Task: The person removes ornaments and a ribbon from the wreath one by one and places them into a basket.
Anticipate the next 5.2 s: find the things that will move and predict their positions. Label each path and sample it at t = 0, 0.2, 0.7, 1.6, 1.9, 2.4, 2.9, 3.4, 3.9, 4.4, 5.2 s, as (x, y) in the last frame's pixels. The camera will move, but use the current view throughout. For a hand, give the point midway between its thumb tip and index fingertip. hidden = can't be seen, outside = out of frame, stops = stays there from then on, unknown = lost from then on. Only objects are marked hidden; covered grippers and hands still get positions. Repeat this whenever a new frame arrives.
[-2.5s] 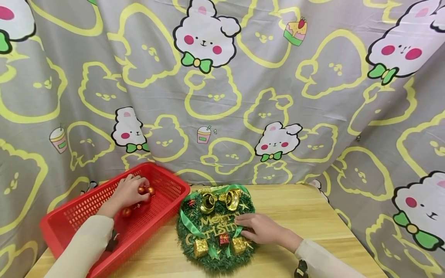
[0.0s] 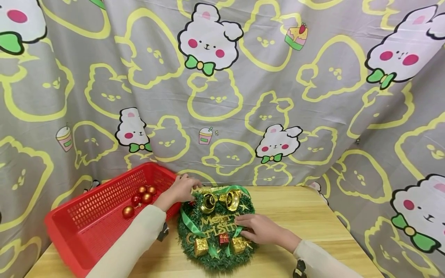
green satin ribbon: (204, 193) (204, 193) (199, 192) (201, 190) (203, 188) (205, 183) (206, 174) (204, 170) (203, 161) (195, 156) (185, 146)
left hand: (197, 195) (195, 196) (194, 196) (196, 193) (199, 190) (203, 185) (204, 175) (201, 171) (199, 162) (191, 154) (178, 142)

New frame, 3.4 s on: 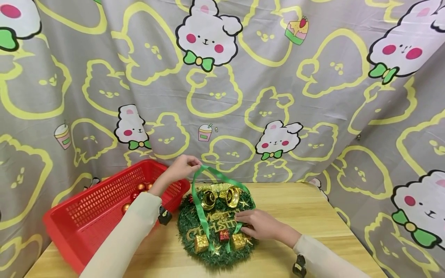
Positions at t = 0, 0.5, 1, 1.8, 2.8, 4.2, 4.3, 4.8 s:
green satin ribbon: (204, 168) (202, 158) (194, 154) (184, 144) (183, 138) (158, 120) (157, 120) (148, 119)
left hand: (201, 168) (199, 159) (190, 152) (177, 140) (176, 133) (150, 113) (149, 113) (138, 112)

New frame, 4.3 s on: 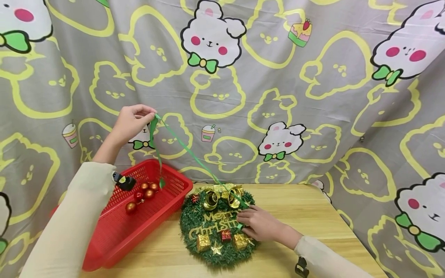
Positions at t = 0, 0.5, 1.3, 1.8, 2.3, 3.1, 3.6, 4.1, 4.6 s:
green satin ribbon: (162, 120) (152, 119) (134, 112) (116, 112) (101, 108) (78, 91) (98, 115) (115, 124) (132, 131)
left hand: (154, 113) (143, 112) (122, 103) (105, 99) (87, 96) (64, 77) (92, 97) (110, 109) (128, 120)

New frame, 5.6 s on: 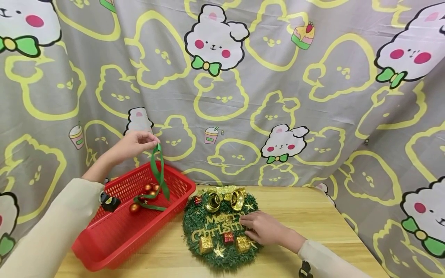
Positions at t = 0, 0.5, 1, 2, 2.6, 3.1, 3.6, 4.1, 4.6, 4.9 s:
green satin ribbon: (159, 154) (158, 161) (154, 166) (144, 169) (148, 177) (151, 186) (153, 189) (155, 191) (154, 193) (151, 195)
left hand: (156, 144) (154, 154) (151, 160) (139, 163) (143, 173) (148, 183) (150, 189) (153, 190) (151, 192) (148, 193)

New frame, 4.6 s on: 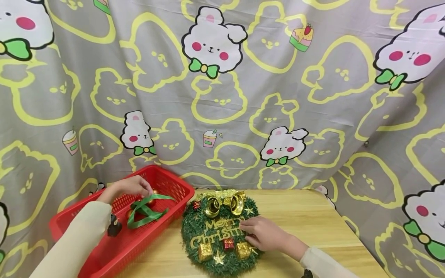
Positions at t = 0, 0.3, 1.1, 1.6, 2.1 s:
green satin ribbon: (152, 198) (148, 200) (147, 208) (148, 209) (147, 213)
left hand: (148, 198) (145, 198) (143, 205) (146, 205) unknown

